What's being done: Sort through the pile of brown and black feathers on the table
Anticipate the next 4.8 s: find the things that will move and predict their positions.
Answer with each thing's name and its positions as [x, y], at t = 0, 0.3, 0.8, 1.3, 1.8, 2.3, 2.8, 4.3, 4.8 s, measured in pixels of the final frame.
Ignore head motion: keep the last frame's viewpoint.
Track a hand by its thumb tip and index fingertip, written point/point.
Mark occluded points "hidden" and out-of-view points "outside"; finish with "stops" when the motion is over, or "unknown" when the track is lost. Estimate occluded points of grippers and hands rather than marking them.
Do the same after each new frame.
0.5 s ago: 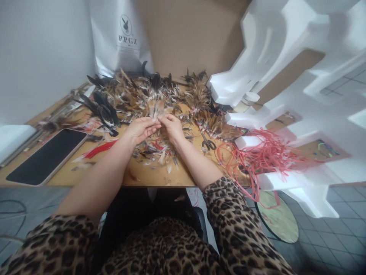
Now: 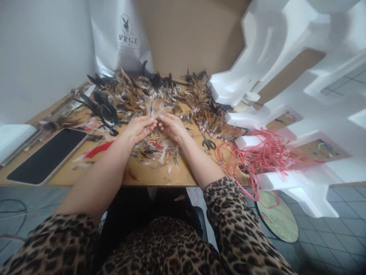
right hand: [159, 116]/[159, 117] [158, 125]/[158, 122] [165, 116]/[165, 114] [166, 113]/[164, 111] [158, 119]/[159, 120] [162, 114]/[164, 118] [158, 117]/[159, 119] [158, 118]/[159, 119] [157, 125]/[157, 119]

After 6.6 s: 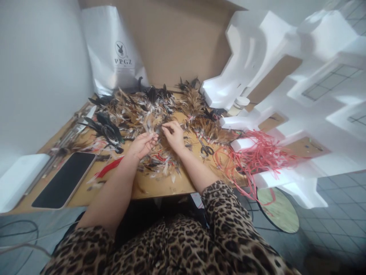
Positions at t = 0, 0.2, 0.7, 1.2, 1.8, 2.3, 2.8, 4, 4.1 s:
right hand: [163, 127]/[162, 127] [161, 128]/[162, 135] [161, 130]/[164, 135] [158, 132]/[159, 135] [172, 118]/[172, 116] [170, 121]/[167, 121] [168, 125]/[168, 119] [158, 133]/[160, 136] [158, 133]/[159, 135]

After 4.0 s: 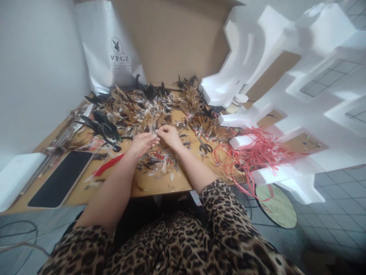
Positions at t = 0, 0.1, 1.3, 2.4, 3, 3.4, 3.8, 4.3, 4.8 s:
bunch of brown feathers: [153, 123] [153, 123] [151, 121] [152, 123] [148, 122] [148, 123] [152, 124] [156, 129] [155, 130]
left hand: [157, 136]/[158, 137] [157, 136]/[157, 137] [149, 133]/[150, 132] [155, 135]/[156, 135] [152, 132]/[151, 132] [152, 133]/[152, 133] [155, 136]/[155, 135] [159, 141]/[159, 142] [156, 139]/[158, 139]
right hand: [155, 130]/[158, 134] [156, 130]/[157, 133] [167, 126]/[166, 125] [164, 128]/[161, 125] [160, 132]/[159, 128] [166, 146]/[162, 144] [168, 139]/[165, 140] stops

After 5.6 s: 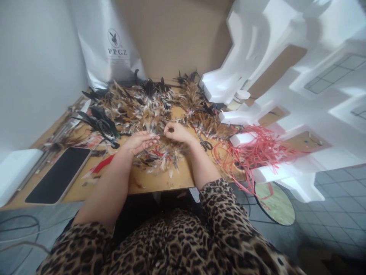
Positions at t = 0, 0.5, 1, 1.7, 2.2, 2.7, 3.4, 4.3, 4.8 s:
bunch of brown feathers: [152, 126] [149, 122] [148, 120] [149, 117] [150, 119] [152, 119] [141, 118] [150, 120] [150, 120]
left hand: [154, 136]/[156, 136] [152, 134]/[153, 133] [151, 131]/[150, 131] [152, 128]/[152, 128] [154, 132]/[155, 132] [156, 133]/[155, 135] [146, 127]/[146, 127] [152, 133]/[153, 132] [153, 133]/[153, 133]
right hand: [167, 134]/[165, 135] [167, 136]/[167, 135] [162, 130]/[163, 129] [155, 126]/[158, 128] [156, 128]/[159, 131] [158, 126]/[159, 128] [160, 131]/[162, 132] [169, 130]/[168, 129] [166, 129]/[166, 129]

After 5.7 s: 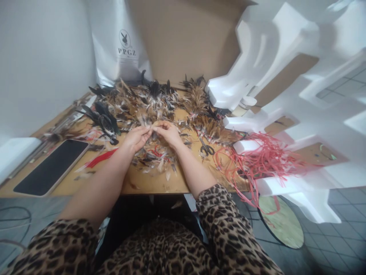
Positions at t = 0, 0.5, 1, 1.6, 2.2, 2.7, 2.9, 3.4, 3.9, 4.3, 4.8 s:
bunch of brown feathers: [146, 118] [150, 120] [141, 115] [140, 116] [145, 115] [142, 113] [136, 112] [138, 113] [151, 117] [153, 117] [140, 114]
brown feather with pale base: hidden hidden [160, 131] [157, 124] [155, 130] hidden hidden hidden hidden hidden hidden
left hand: [150, 128]/[149, 127] [155, 131]/[155, 131] [146, 124]/[146, 126] [147, 126]/[147, 126] [152, 127]/[152, 128] [150, 125]/[148, 125] [143, 121]/[143, 121] [147, 122]/[147, 122] [155, 130]/[155, 130] [157, 131]/[156, 132] [147, 123]/[147, 125]
right hand: [154, 128]/[155, 126] [155, 126]/[157, 129] [163, 135]/[160, 133] [159, 128]/[160, 128] [156, 134]/[158, 133] [153, 130]/[154, 129] [155, 126]/[157, 125] [151, 124]/[153, 125] [155, 128]/[158, 131] [155, 126]/[161, 130] [158, 131]/[159, 132]

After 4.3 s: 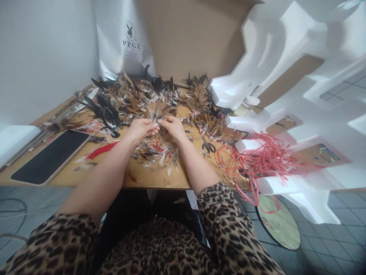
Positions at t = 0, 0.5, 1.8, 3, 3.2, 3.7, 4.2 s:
bunch of brown feathers: [156, 111] [143, 108] [150, 110] [154, 110] [146, 105] [131, 104] [134, 103]
left hand: [160, 126]/[158, 126] [149, 117]/[149, 119] [155, 122]/[155, 120] [158, 126]/[158, 127] [150, 118]/[150, 119] [140, 113]/[141, 114] [143, 114]/[143, 115]
right hand: [158, 120]/[163, 125] [160, 126]/[161, 127] [160, 118]/[160, 118] [158, 121]/[159, 122] [160, 119]/[160, 121] [157, 125]/[159, 126] [168, 116]/[169, 120]

